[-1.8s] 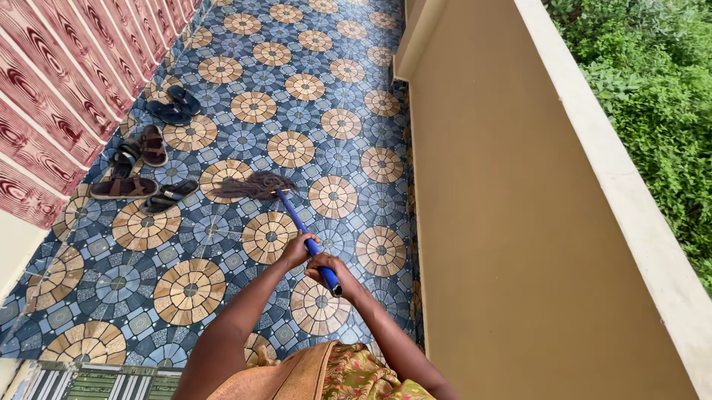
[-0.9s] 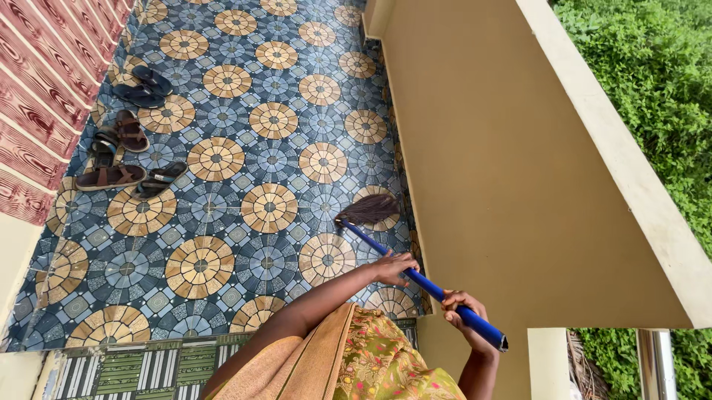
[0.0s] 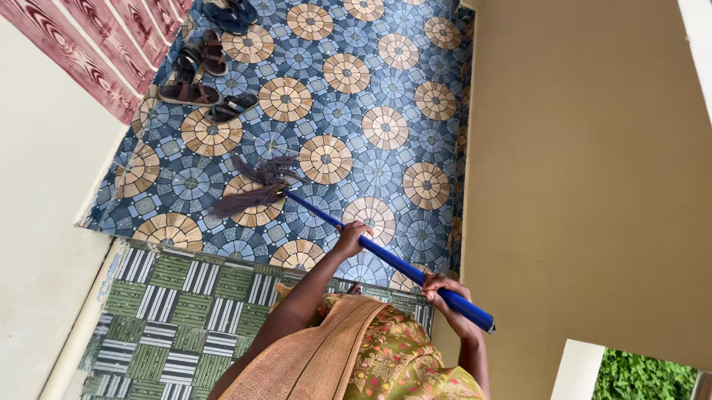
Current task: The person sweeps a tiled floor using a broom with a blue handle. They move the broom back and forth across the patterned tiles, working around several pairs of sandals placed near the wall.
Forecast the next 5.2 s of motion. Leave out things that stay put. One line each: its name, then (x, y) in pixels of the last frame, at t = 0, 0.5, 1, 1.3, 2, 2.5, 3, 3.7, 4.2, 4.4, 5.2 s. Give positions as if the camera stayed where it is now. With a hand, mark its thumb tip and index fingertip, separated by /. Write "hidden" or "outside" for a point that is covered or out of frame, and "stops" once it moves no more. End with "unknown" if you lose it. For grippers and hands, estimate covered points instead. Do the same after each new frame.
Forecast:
string mop with blue handle: (332, 220) (439, 280) (380, 237) (318, 204) (335, 228) (289, 241) (398, 223) (374, 216) (248, 220) (259, 220) (411, 216)
left hand: (368, 240)/(375, 232) (442, 317)/(451, 303) (416, 272)/(413, 260) (361, 215)/(361, 206) (383, 256)/(383, 244) (326, 235)/(321, 229) (429, 250)/(430, 242) (396, 244)/(393, 233) (293, 223)/(284, 216) (303, 222)/(299, 216) (427, 249)/(426, 241)
right hand: (425, 294)/(426, 292) (436, 365)/(440, 354) (493, 329)/(488, 317) (450, 248)/(450, 248) (455, 287)/(453, 287) (393, 244)/(393, 246) (514, 297)/(506, 295) (437, 294)/(438, 290) (338, 261)/(339, 260) (351, 256)/(353, 255) (442, 285)/(444, 288)

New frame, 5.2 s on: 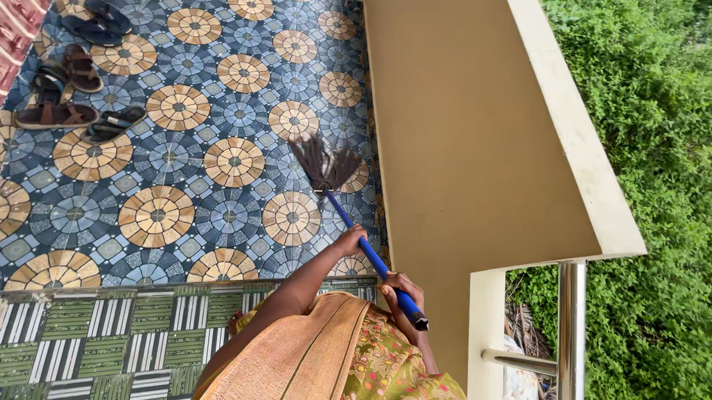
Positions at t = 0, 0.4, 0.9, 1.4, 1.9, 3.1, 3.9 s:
string mop with blue handle: (347, 220) (354, 237) (300, 234) (244, 243) (296, 241) (203, 236) (359, 258)
left hand: (371, 248)/(369, 240) (393, 264)/(390, 253) (380, 286)/(387, 269) (303, 248)/(298, 241) (342, 261)/(342, 254) (258, 248)/(245, 231) (374, 288)/(379, 278)
right hand: (380, 286)/(383, 287) (475, 297)/(467, 296) (527, 338)/(505, 334) (356, 243)/(355, 246) (400, 298)/(401, 302) (300, 264)/(301, 263) (373, 324)/(372, 315)

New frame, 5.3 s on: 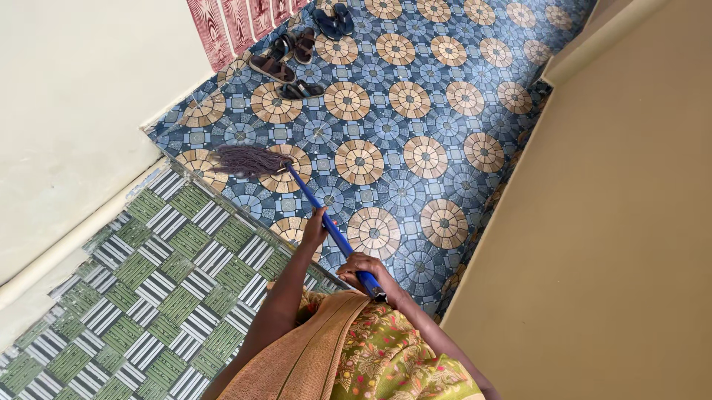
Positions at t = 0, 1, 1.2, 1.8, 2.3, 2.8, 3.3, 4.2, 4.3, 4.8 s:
string mop with blue handle: (315, 203) (458, 286) (422, 246) (288, 172) (334, 225) (382, 302) (331, 248) (313, 207) (313, 209) (391, 289)
left hand: (340, 217)/(330, 199) (459, 329)/(466, 320) (432, 288)/(440, 276) (313, 195)/(313, 181) (356, 284)/(360, 278) (375, 353)/(384, 347) (347, 299)/(353, 284) (342, 257)/(346, 243) (342, 253)/(346, 241) (397, 344)/(401, 338)
right hand: (341, 277)/(338, 272) (507, 379)/(507, 373) (472, 339)/(473, 337) (330, 243)/(332, 239) (388, 355)/(388, 351) (366, 369)/(382, 363) (509, 382)/(502, 372) (428, 354)/(435, 344) (427, 344)/(426, 338) outside

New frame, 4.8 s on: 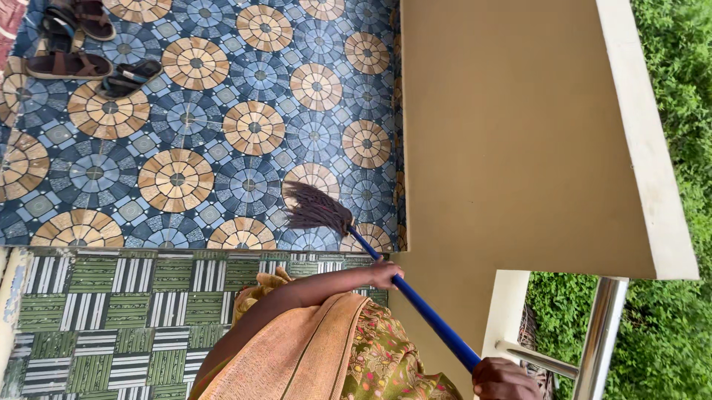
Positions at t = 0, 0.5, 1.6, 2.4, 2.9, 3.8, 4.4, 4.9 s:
string mop with blue handle: (378, 258) (344, 222) (286, 168) (319, 193) (166, 198) (346, 225) (291, 212) (121, 200)
left hand: (400, 289)/(401, 282) (370, 250)/(368, 243) (320, 191)/(317, 182) (337, 209)/(338, 202) (223, 197)/(211, 185) (379, 238)/(375, 236) (338, 231)/(338, 223) (181, 201)/(146, 182)
right hand: (480, 395)/(478, 382) (473, 350)/(466, 334) (317, 251)/(317, 244) (332, 255)/(333, 250) (271, 212)/(271, 210) (357, 285)/(369, 252) (381, 246)/(383, 235) (198, 222)/(195, 213)

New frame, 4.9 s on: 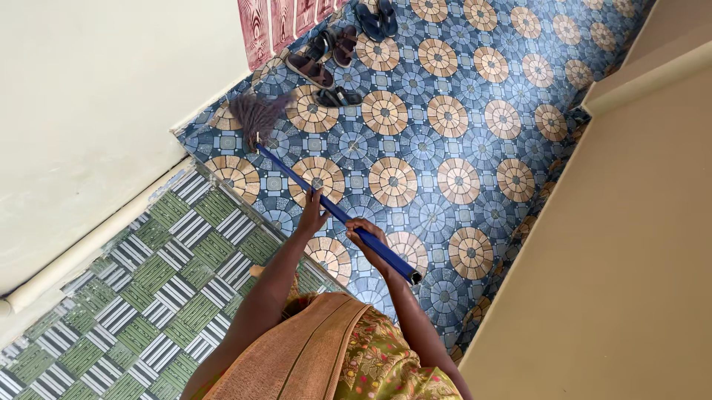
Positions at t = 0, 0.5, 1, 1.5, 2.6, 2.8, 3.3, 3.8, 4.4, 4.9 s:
string mop with blue handle: (307, 187) (398, 229) (438, 282) (369, 207) (436, 320) (434, 321) (383, 236) (318, 198) (438, 320) (477, 387)
left hand: (334, 209)/(324, 183) (413, 266)/(416, 265) (437, 330)/(439, 323) (388, 240)/(391, 230) (433, 356)/(444, 349) (427, 353)/(435, 349) (395, 266)/(401, 255) (342, 225)/(339, 195) (448, 367)/(469, 342) outside/(476, 395)
right hand: (349, 237)/(349, 228) (419, 317)/(423, 309) (445, 373)/(447, 369) (413, 286)/(414, 281) (444, 378)/(446, 369) (447, 392)/(450, 386) (469, 308)/(472, 304) (402, 240)/(399, 237) outside outside

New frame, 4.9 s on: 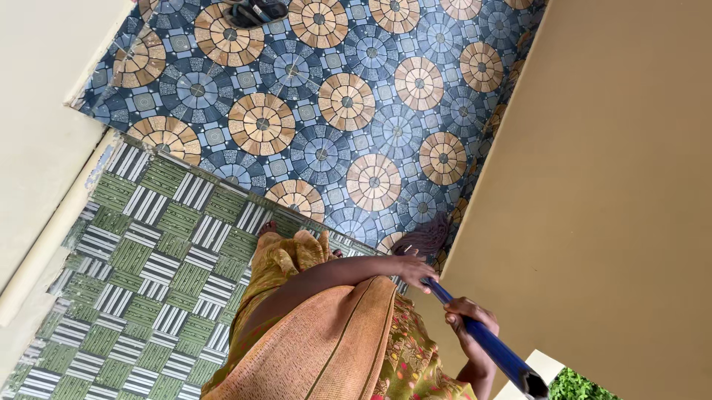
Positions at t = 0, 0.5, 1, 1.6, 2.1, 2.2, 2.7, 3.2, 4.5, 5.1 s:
string mop with blue handle: (429, 282) (329, 177) (280, 153) (436, 254) (441, 256) (423, 232) (307, 151) (294, 177) (347, 176) (334, 161)
left hand: (430, 298)/(436, 287) (360, 190)/(354, 174) (320, 171)/(305, 142) (435, 277)/(451, 257) (422, 255)/(430, 241) (414, 240)/(421, 226) (339, 171)/(333, 151) (333, 178)/(325, 154) (369, 191)/(367, 181) (373, 171)/(373, 147)
right hand: (446, 312)/(451, 306) (439, 203)/(438, 198) (383, 178)/(380, 174) (476, 297)/(477, 283) (428, 262)/(427, 255) (420, 260)/(420, 254) (373, 202)/(374, 198) (394, 194)/(392, 192) (435, 210)/(436, 207) (436, 186)/(433, 186)

